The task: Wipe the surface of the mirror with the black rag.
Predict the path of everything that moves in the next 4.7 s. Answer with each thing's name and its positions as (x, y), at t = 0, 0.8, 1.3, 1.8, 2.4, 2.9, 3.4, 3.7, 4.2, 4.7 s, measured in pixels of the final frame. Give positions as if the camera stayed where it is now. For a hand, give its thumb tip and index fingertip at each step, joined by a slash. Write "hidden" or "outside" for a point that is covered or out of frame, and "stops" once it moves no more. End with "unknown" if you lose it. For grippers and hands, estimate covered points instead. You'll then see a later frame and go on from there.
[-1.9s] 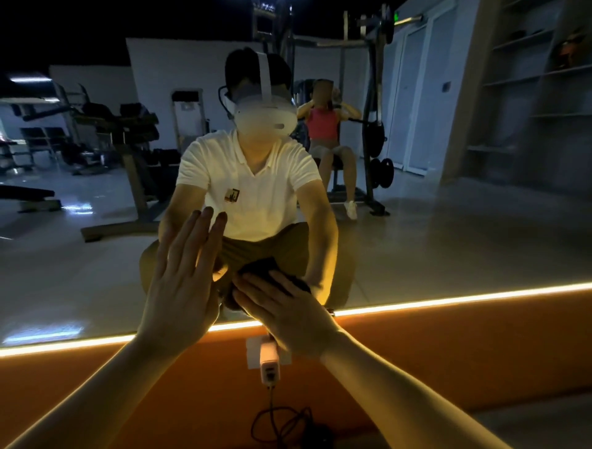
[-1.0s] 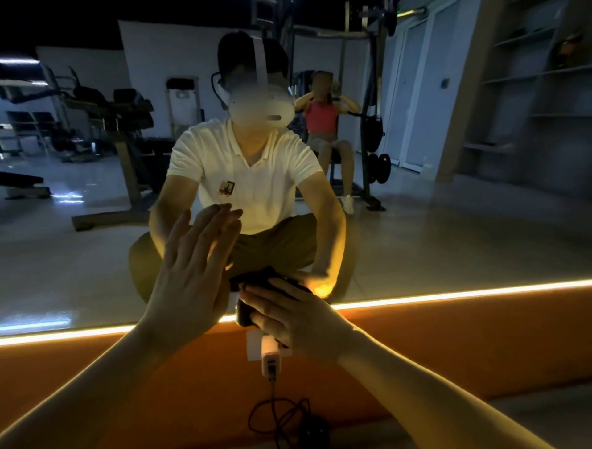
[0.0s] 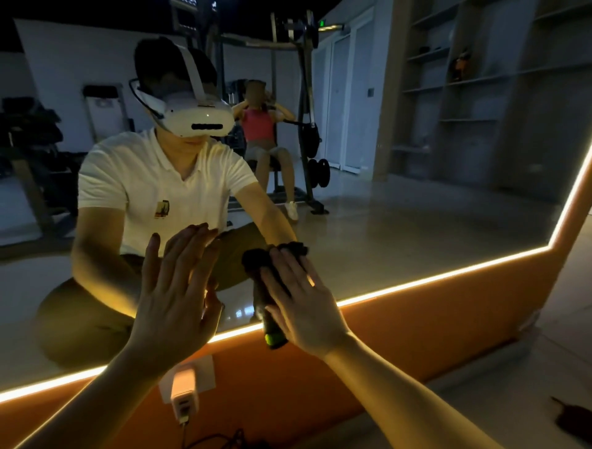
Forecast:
black rag: (270, 273) (264, 237) (349, 165) (405, 120) (292, 114) (406, 41) (420, 7) outside outside outside
left hand: (216, 285)/(212, 238) (228, 269)/(207, 221) (239, 239)/(219, 185) (266, 188)/(225, 124) (265, 194)/(227, 125) (273, 118)/(238, 36) (289, 70)/outside (288, 62)/outside (318, 37)/outside (313, 24)/outside
right hand: (269, 298)/(270, 260) (258, 260)/(260, 222) (335, 177)/(366, 153) (390, 134)/(417, 110) (292, 147)/(284, 99) (385, 63)/(412, 31) (411, 33)/outside outside outside outside

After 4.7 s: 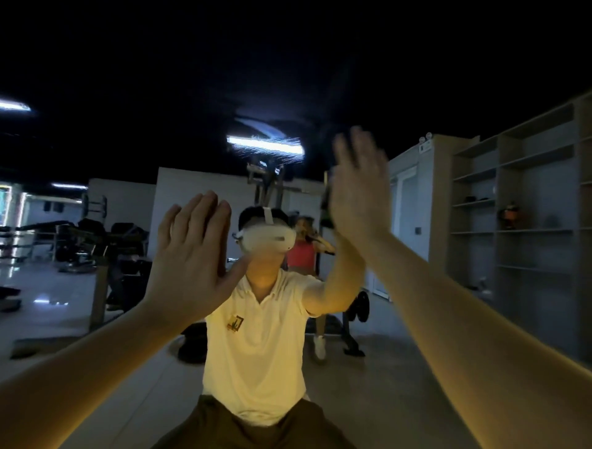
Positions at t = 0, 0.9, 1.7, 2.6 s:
black rag: (344, 153) (405, 166) (435, 237) (424, 328)
left hand: (248, 251)/(215, 203) (281, 263)/(257, 210) (296, 314)/(261, 259) (281, 389)/(231, 330)
right hand: (340, 171)/(346, 136) (401, 179)/(409, 155) (431, 251)/(440, 225) (418, 348)/(431, 318)

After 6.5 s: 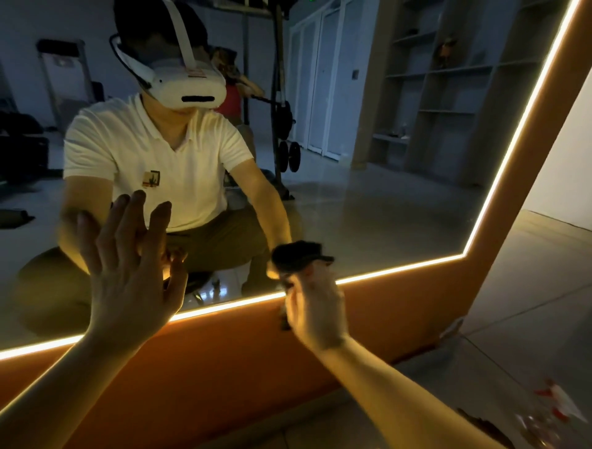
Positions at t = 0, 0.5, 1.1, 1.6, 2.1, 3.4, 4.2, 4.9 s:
black rag: hidden (350, 237) (277, 213) (323, 164) (387, 128) outside outside outside
left hand: (178, 261)/(155, 211) (183, 262)/(158, 209) (228, 224)/(206, 173) (224, 225)/(203, 173) (216, 221)/(201, 159) (234, 88)/outside (266, 32)/outside outside

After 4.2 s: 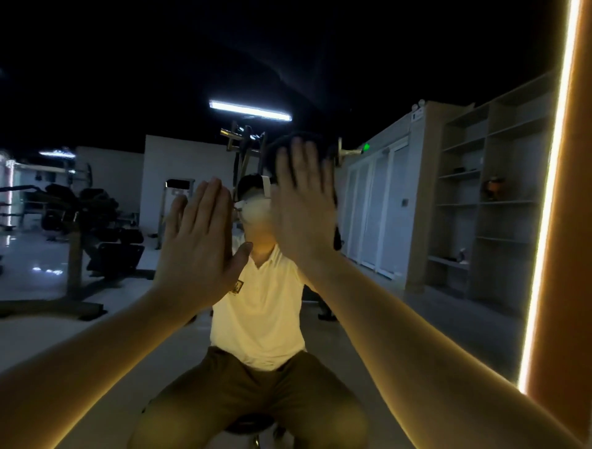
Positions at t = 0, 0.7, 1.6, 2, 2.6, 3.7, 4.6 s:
black rag: (298, 157) (337, 107) (238, 81) (393, 95) (383, 130) (350, 194) (354, 256)
left hand: (247, 238)/(218, 186) (255, 199)/(226, 146) (241, 179)/(206, 121) (332, 191)/(304, 135) (321, 196)/(298, 143) (294, 271)/(273, 219) (278, 325)/(267, 276)
right hand: (275, 186)/(284, 148) (317, 128)/(334, 94) (238, 112)/(231, 73) (390, 111)/(395, 84) (366, 159)/(383, 121) (329, 223)/(332, 187) (324, 281)/(336, 248)

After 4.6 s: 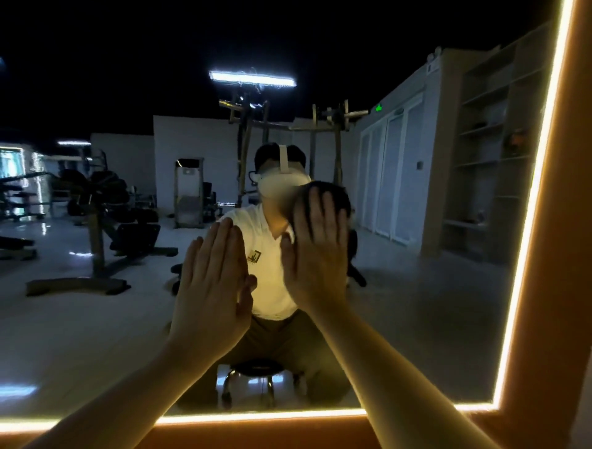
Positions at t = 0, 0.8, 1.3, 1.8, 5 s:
black rag: (322, 206) (363, 287) (390, 295) (267, 336) hidden
left hand: (248, 278)/(231, 230) (268, 314)/(239, 271) (251, 352)/(236, 309) (216, 366)/(215, 319) unknown
right hand: (292, 232)/(303, 198) (335, 301)/(360, 276) (380, 317)/(396, 288) (265, 367)/(253, 340) unknown

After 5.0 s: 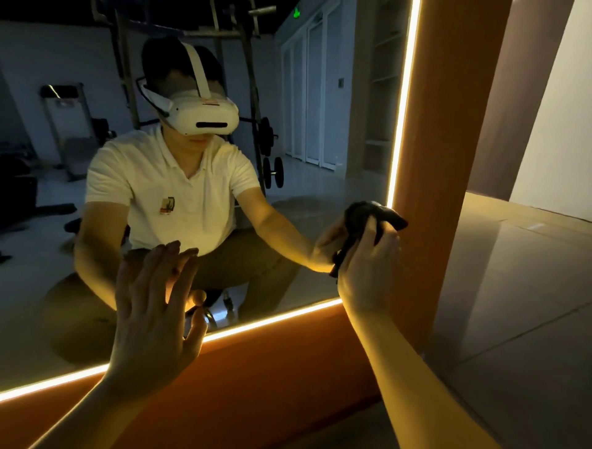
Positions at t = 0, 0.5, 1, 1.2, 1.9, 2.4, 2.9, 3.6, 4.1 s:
black rag: hidden (346, 200) (277, 166) (358, 92) (375, 57) (294, 15) outside outside outside

